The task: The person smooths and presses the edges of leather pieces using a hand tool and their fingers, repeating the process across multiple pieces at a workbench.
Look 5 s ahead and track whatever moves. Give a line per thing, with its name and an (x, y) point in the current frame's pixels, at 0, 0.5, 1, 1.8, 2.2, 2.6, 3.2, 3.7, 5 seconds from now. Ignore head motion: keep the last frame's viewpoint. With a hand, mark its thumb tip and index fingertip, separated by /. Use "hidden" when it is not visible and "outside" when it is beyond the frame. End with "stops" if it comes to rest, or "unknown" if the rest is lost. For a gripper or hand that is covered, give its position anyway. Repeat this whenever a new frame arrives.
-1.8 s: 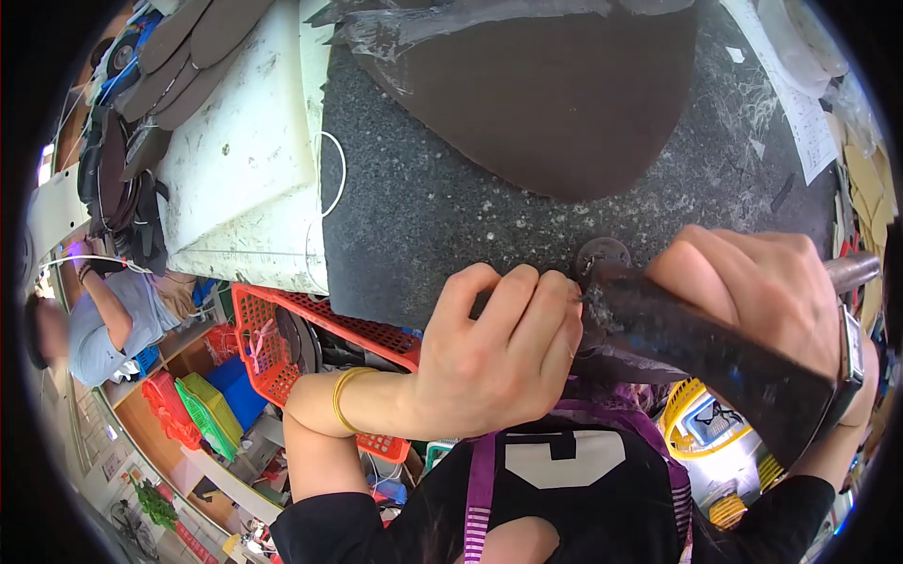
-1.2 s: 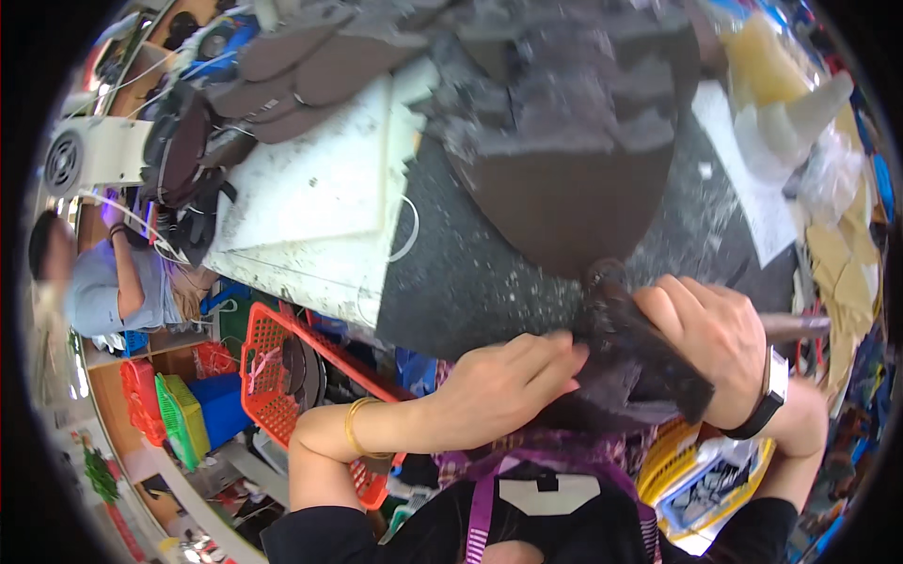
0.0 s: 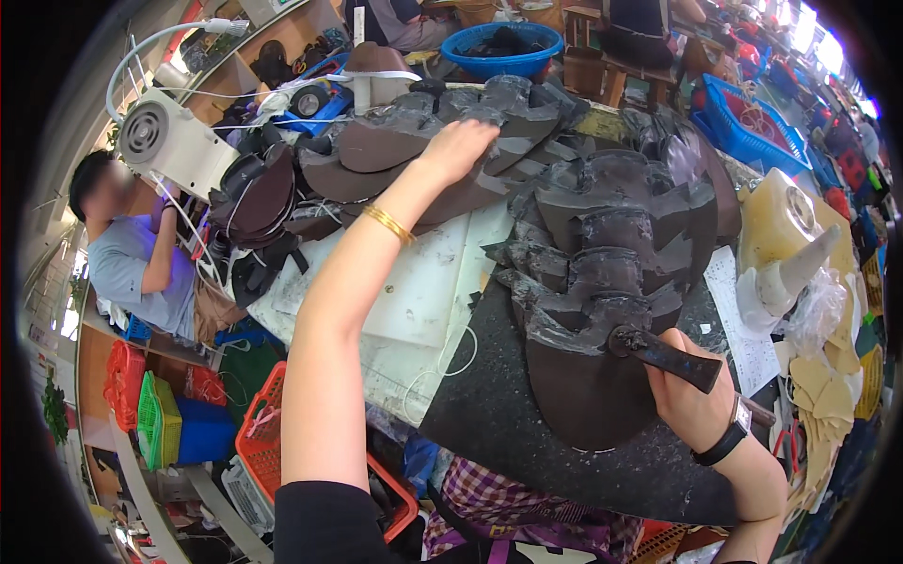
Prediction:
metal cobbler's hammer: (666, 357) (663, 348) (729, 382) (636, 540) (652, 522) (669, 502) (668, 505) (644, 522) (654, 515)
dark brown leather shoe upper: (454, 183) (375, 115) outside (588, 504) (576, 495) (598, 494) (598, 498) (583, 499) (576, 494)
left hand: (479, 149)/(495, 138) (318, 93)/(313, 75) (596, 503)/(611, 485) (585, 476)/(596, 467) (579, 469)/(598, 459) (564, 478)/(586, 471) (559, 485)/(581, 476) (551, 487)/(573, 473) (553, 471)/(579, 461)
right hand: (657, 363)/(669, 360) (651, 359)/(661, 352) (699, 406)/(704, 390) (627, 538)/(640, 524) (637, 514)/(644, 503) (652, 504)/(659, 492) (642, 503)/(652, 491) (625, 514)/(638, 498) (625, 511)/(648, 494)

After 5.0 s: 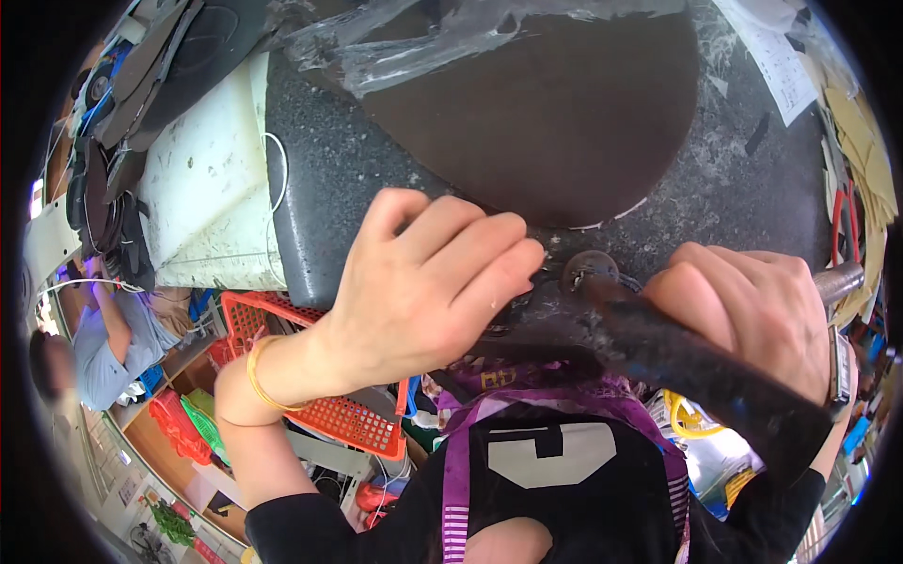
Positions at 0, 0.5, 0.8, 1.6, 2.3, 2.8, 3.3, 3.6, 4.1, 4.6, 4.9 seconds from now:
metal cobbler's hammer: (691, 360) (689, 334) (681, 342) (659, 357) (641, 341) (670, 298) (818, 226) (647, 17) outside hidden (721, 336)
dark brown leather shoe upper: (543, 324) (576, 328) (547, 329) (566, 351) (577, 338) (581, 308) (507, 52) outside outside stops
dark brown leather shoe upper: (212, 49) (212, 49) (212, 49) (212, 49) (212, 49) (212, 49) (212, 49) (212, 49) (189, 52) (593, 426) (578, 309)
left hand: (490, 293)/(523, 265) (516, 329)/(514, 307) (482, 297)/(507, 256) (502, 330)/(508, 315) (511, 350)/(520, 319) (550, 318)/(553, 273) (445, 4)/outside unknown
right hand: (634, 356)/(671, 312) (624, 335)/(668, 296) (623, 334)/(662, 300) (603, 333)/(637, 290) (600, 338)/(621, 295) (663, 301)/(677, 285) (794, 229)/(805, 214) (623, 41)/(632, 21) outside (754, 16)/outside (707, 336)/(709, 316)

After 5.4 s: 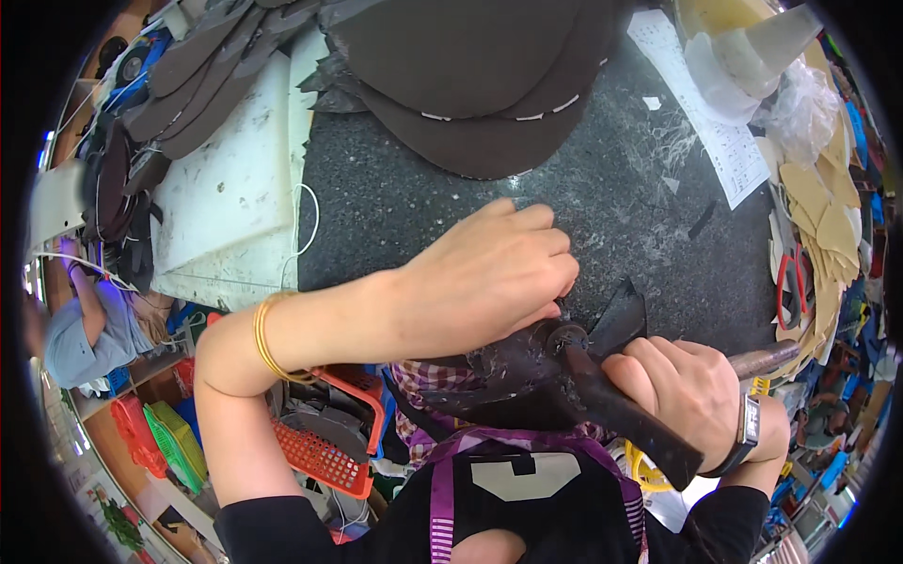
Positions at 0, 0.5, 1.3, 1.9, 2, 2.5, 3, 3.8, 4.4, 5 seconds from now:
metal cobbler's hammer: (624, 409) (669, 352) (654, 368) (655, 345) (659, 363) (686, 373) (689, 353) (668, 276) (636, 322) (629, 320)
dark brown leather shoe upper: (529, 374) (529, 370) (546, 381) (557, 378) (543, 379) (521, 376) (540, 358) (552, 346) (554, 366) (541, 365)
left hand: (552, 307)/(547, 292) (524, 309)/(536, 298) (503, 332)/(516, 319) (501, 352)/(515, 326) (489, 331)/(507, 305) (536, 298)/(566, 289) (512, 307)/(539, 285) (476, 324)/(510, 297) (514, 327)/(520, 291) (487, 339)/(496, 311)
right hand: (609, 405)/(625, 388) (627, 359)/(641, 331) (618, 363)/(633, 341) (615, 356)/(630, 337) (617, 356)/(634, 338) (658, 367)/(669, 345) (644, 342)/(668, 321) (623, 292)/(636, 265) (584, 324)/(614, 302) (592, 309)/(612, 285)

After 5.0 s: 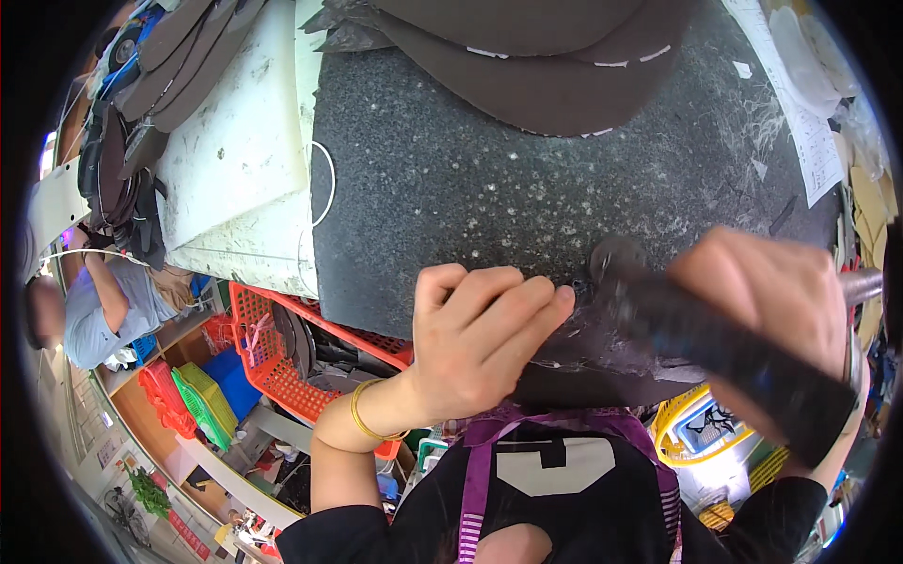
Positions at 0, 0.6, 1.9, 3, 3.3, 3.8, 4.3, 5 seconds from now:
metal cobbler's hammer: (720, 345) (717, 372) (708, 293) (716, 92) (712, 78) (696, 60) (725, 163) (507, 142)
dark brown leather shoe upper: (600, 360) (607, 368) (617, 370) outside stops
dark brown leather shoe upper: hidden hidden hidden hidden hidden (192, 276) (332, 318) (389, 273)
dark brown leather shoe upper: hidden hidden (192, 11) (192, 11) (189, 38) (231, 11) (259, 6) (259, 6)
left hand: (544, 326)/(560, 297) (559, 327)/(557, 316) (540, 345)/(578, 304) outside (193, 17)/outside (149, 25)/(150, 19) (252, 259)/(219, 234) (431, 309)/(416, 288)
right hand: (680, 323)/(708, 298) (655, 351)/(699, 317) (693, 337)/(698, 305) (680, 100)/(699, 95) (683, 91)/(690, 76) (673, 90)/(679, 68) (706, 203)/(686, 165) (569, 142)/(481, 98)

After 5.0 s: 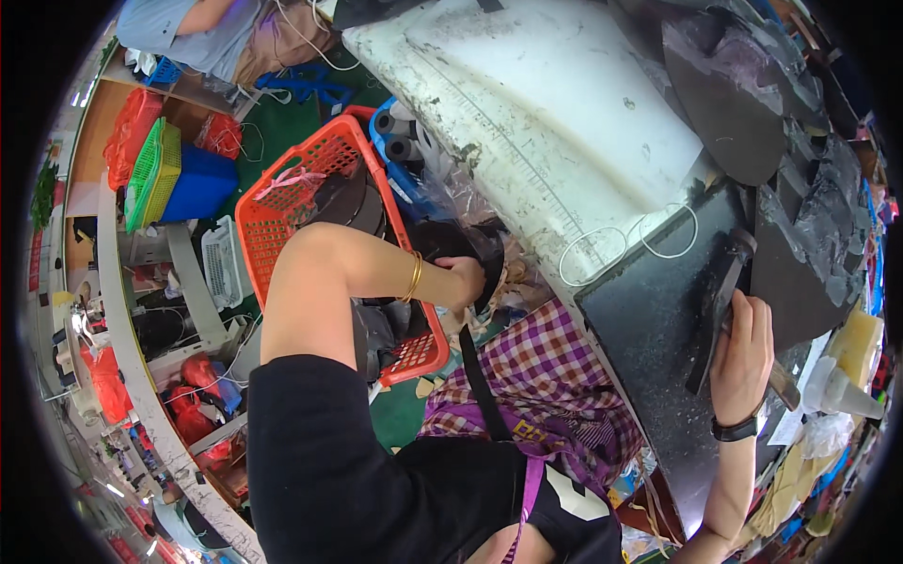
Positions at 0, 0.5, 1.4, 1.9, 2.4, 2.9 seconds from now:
metal cobbler's hammer: (717, 310) (773, 393) (693, 493) (720, 482) (720, 475) (733, 468)
dark brown leather shoe upper: (459, 257) (557, 317) (662, 449) (663, 443) (660, 444) (668, 449)
left hand: (454, 311)/(455, 284) (511, 361)/(536, 350) (686, 406)/(697, 401) (675, 402)/(689, 403) (662, 408)/(682, 407) (660, 411)/(681, 407)
right hand: (732, 334)/(737, 291) (764, 394)/(777, 377) (684, 489)/(703, 469) (706, 470)/(721, 461) (707, 468)/(718, 458) (721, 453)/(730, 449)

